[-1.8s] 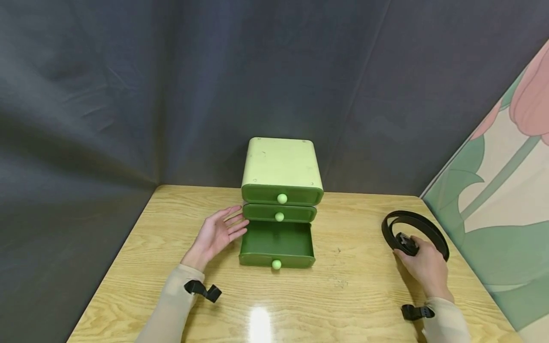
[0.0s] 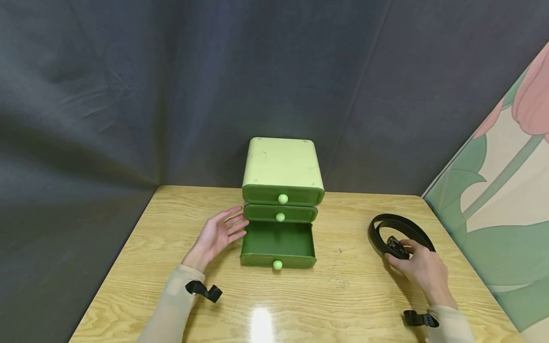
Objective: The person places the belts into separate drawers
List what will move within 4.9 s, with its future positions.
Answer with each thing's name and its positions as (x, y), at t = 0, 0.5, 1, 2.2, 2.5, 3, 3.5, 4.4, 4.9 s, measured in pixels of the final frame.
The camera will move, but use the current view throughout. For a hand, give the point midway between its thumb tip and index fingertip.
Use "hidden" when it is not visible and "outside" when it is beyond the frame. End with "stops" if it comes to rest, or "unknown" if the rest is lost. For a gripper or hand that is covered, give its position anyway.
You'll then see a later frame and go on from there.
coiled black belt: (401, 237) (390, 239) (380, 240) (348, 248) (336, 248) (323, 254) (306, 254) (284, 252) (279, 247)
right hand: (399, 250) (393, 252) (389, 252) (362, 261) (351, 263) (337, 271) (323, 269) (300, 262) (294, 253)

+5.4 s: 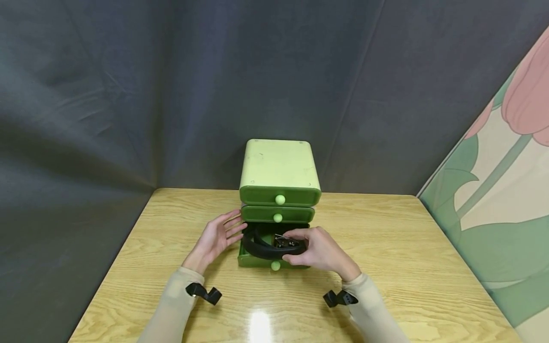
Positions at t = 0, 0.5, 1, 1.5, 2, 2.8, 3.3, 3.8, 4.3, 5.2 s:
right hand: (289, 248) (289, 245) (288, 243) (286, 241) (285, 239) (285, 244) (286, 245) (287, 243) (288, 242) (281, 260)

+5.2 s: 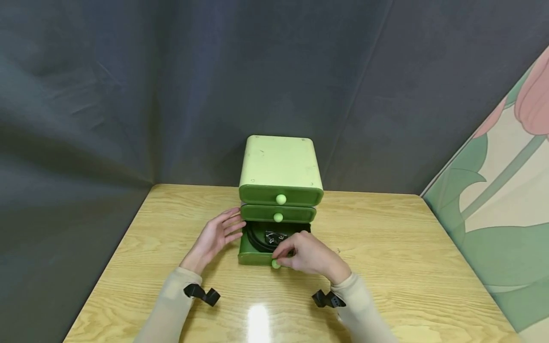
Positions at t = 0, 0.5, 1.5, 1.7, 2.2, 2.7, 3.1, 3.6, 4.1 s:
green drawer with round knob: (274, 256) (275, 256) (275, 253) (275, 251) (276, 247) (276, 243) (275, 240) (275, 236) (275, 231)
right hand: (281, 262) (277, 269) (280, 265) (280, 262) (280, 257) (279, 251) (279, 247) (279, 243) (278, 238)

